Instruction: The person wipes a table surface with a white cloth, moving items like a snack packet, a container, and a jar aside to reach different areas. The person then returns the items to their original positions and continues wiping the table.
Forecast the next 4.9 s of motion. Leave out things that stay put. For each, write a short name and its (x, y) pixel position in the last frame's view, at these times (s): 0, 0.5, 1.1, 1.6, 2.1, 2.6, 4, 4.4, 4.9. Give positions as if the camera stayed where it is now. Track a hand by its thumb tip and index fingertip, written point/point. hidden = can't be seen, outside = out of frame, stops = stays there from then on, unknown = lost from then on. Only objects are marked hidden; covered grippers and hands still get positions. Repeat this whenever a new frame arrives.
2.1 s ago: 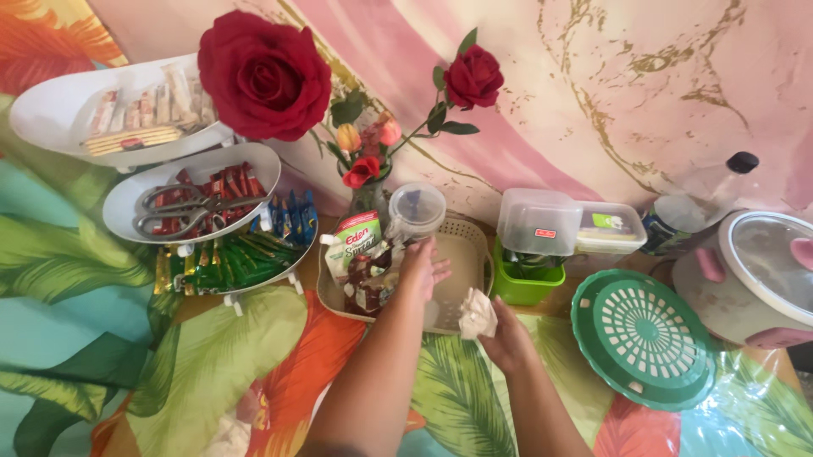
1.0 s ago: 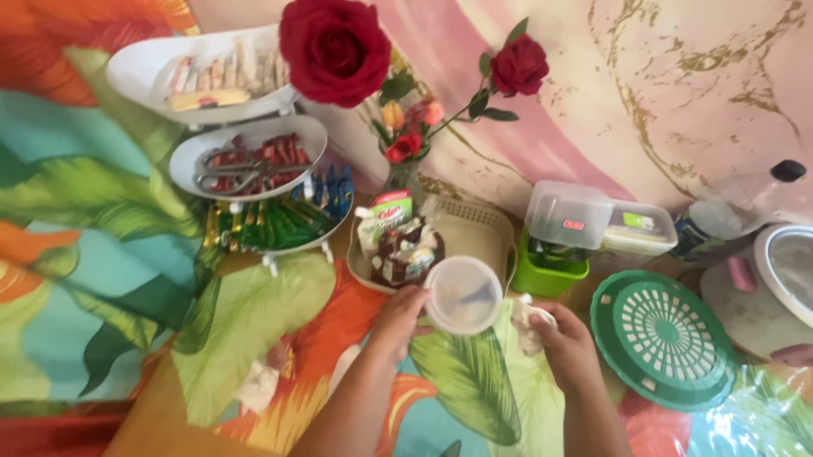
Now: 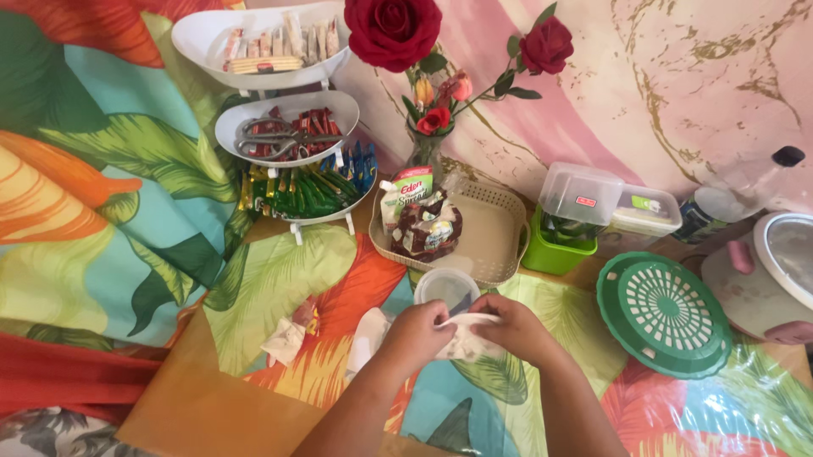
clear round lidded plastic tub: (446, 294) (446, 294) (435, 303) (445, 300) (446, 301) (447, 303) (454, 312) (452, 312) (442, 301)
white wiping cloth: (467, 336) (450, 346) (433, 284) (455, 313) (461, 283) (477, 294) (439, 371) (483, 346) (453, 346)
left hand: (455, 329)/(443, 326) (432, 325)/(445, 333) (422, 296)/(420, 290) (421, 295)/(421, 284) (422, 297)/(422, 286) (423, 299)/(421, 288) (439, 303)/(428, 298) (441, 302)/(422, 293) (437, 296)/(414, 292)
right hand: (474, 330)/(472, 318) (456, 360)/(453, 339) (448, 295)/(436, 289) (474, 321)/(453, 317) (473, 291)/(458, 285) (478, 297)/(475, 289) (455, 355)/(455, 349) (495, 332)/(491, 326) (466, 334)/(459, 326)

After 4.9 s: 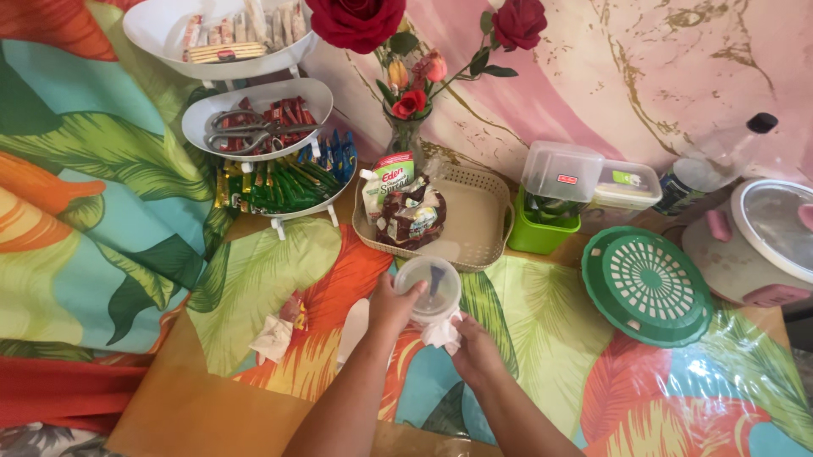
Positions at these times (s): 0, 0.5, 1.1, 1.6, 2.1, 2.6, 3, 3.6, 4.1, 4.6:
clear round lidded plastic tub: (428, 288) (343, 264) (330, 255) stops
white wiping cloth: (441, 333) (451, 321) (469, 263) (447, 187) (449, 189) (481, 198) (485, 231) (475, 257) (454, 234) (434, 213)
crumpled brown snack packet: (412, 215) (412, 215) (412, 215) (412, 215) (412, 215) (412, 215) (418, 209) (484, 174) (480, 157) (480, 157)
left hand: (423, 283)/(399, 281) (328, 264)/(322, 278) (429, 261)/(424, 249) (423, 228)/(417, 202) (416, 228)/(411, 201) (416, 229)/(412, 203) (415, 222)/(414, 206) (471, 188)/(471, 182) (444, 215)/(446, 203) (416, 259)/(413, 246)
right hand: (454, 320)/(446, 312) (460, 307)/(455, 304) (481, 261)/(475, 254) (457, 193)/(451, 190) (436, 212)/(437, 191) (459, 217)/(471, 197) (463, 244)/(473, 232) (452, 269)/(469, 266) (452, 279)/(461, 282) (440, 222)/(435, 220)

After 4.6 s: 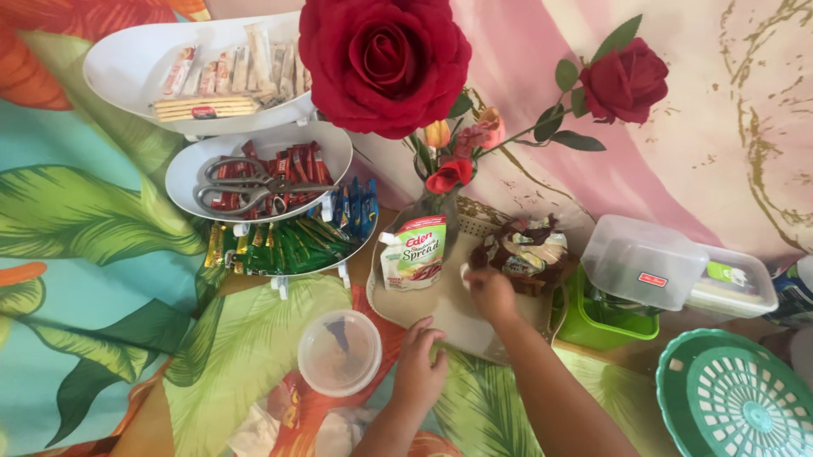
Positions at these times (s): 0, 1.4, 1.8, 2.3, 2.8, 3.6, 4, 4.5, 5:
white wiping cloth: (466, 273) (492, 309) (475, 338) (486, 341) (466, 340) (430, 296) (513, 320) (557, 331) (496, 337)
Eden sandwich spread pouch: (414, 253) (434, 290) (463, 273) (541, 279) stops
small jar with yellow lid: hidden hidden hidden (404, 254) (404, 254) (455, 274) (481, 283) (531, 320) (538, 314)
left hand: (442, 349)/(440, 334) (410, 238)/(410, 234) (452, 259)/(449, 246) (519, 268)/(518, 255) (465, 255)/(465, 238) (408, 235)/(402, 233) (476, 299)/(479, 272) (532, 317)/(531, 291) (488, 350)/(485, 343)
right hand: (472, 285)/(467, 281) (489, 322)/(484, 314) (480, 348)/(475, 343) (488, 352)/(489, 352) (478, 346)/(472, 341) (440, 311)/(431, 305) (520, 332)/(512, 321) (563, 347)/(562, 332) (511, 344)/(507, 333)

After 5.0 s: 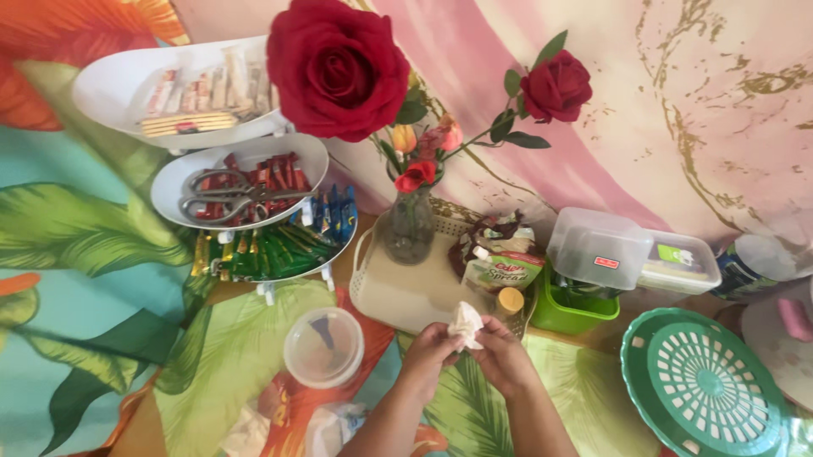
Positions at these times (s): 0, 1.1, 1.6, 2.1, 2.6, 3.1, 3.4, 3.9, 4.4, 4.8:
white wiping cloth: (466, 325) (428, 335) (443, 240) (426, 261) (431, 280) (437, 303) (436, 302) (434, 296) (419, 271) (398, 242)
glass vase with red roses: (410, 223) (410, 223) (410, 223) (410, 223) (410, 223) (414, 222) (429, 226) (454, 236) (446, 233) (446, 233)
left hand: (459, 337)/(457, 331) (417, 340)/(409, 327) (403, 331)/(398, 313) (352, 284)/(346, 271) (363, 285)/(357, 272) (427, 195)/(395, 173) (443, 197)/(414, 180) (465, 213)/(438, 190) (359, 289)/(358, 284) (352, 291)/(351, 290)
right hand: (480, 330)/(476, 320) (440, 329)/(434, 315) (430, 257)/(431, 248) (409, 283)/(411, 273) (389, 308)/(380, 298) (435, 312)/(433, 312) (433, 314)/(431, 314) (434, 307)/(432, 308) (417, 287)/(416, 282) (392, 267)/(396, 245)

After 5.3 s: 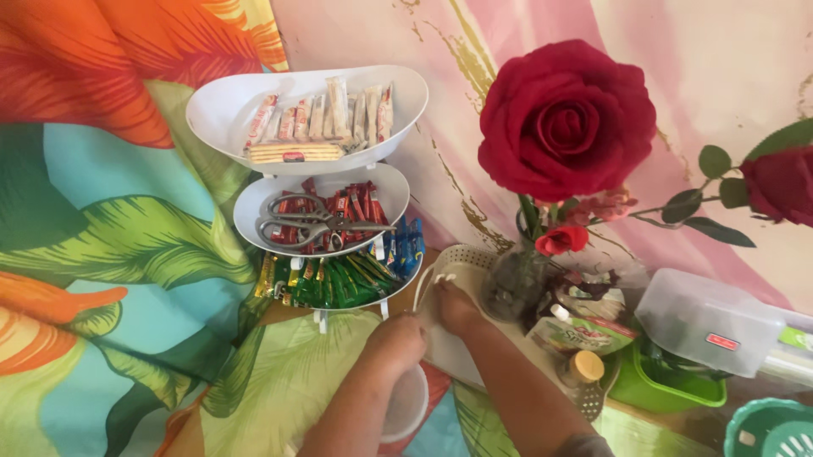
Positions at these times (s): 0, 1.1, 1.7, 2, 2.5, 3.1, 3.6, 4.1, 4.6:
white wiping cloth: (443, 278) (447, 270) (428, 319) (471, 295) (469, 265) (436, 296) (451, 338) (470, 395) outside
left hand: (420, 329)/(417, 331) (416, 328)/(418, 329) (417, 330)/(420, 329) (416, 331)/(417, 334) (414, 332)/(414, 334) (413, 333)/(416, 334) (404, 318)/(407, 306) (437, 453)/(435, 436) outside
right hand: (439, 302)/(438, 285) (448, 269)/(447, 264) (437, 324)/(431, 317) (461, 313)/(467, 296) (447, 296)/(453, 281) (434, 323)/(425, 305) (431, 356)/(427, 351) (483, 385)/(476, 380) outside

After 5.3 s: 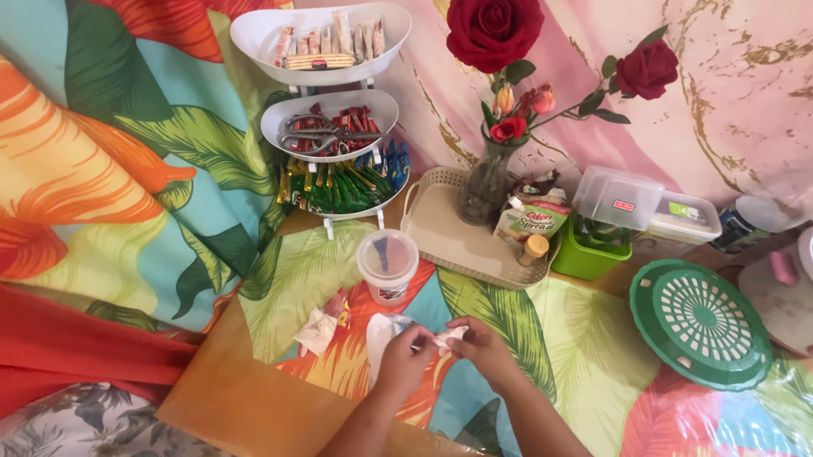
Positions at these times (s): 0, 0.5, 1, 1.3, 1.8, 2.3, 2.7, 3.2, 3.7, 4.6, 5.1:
white wiping cloth: (447, 338) (438, 346) (444, 334) (449, 330) (447, 348) (463, 356) (467, 362) (456, 356) (454, 335) (452, 367) (398, 334)
left hand: (435, 342)/(432, 341) (420, 334)/(417, 333) (451, 358)/(441, 348) (448, 351)/(439, 347) (414, 327)/(408, 329) (459, 352)/(450, 336) (469, 364)/(459, 337) (450, 348)/(449, 340) (440, 343)/(430, 316) (425, 348)/(421, 337) (386, 341)/(384, 324)
right hand: (451, 340)/(448, 329) (450, 356)/(449, 345) (455, 335)/(451, 339) (452, 347)/(451, 345) (483, 337)/(480, 334) (487, 335)/(481, 331) (479, 338)/(473, 335) (470, 327)/(475, 321) (460, 334)/(470, 314) (464, 354)/(453, 348) (425, 332)/(425, 324)

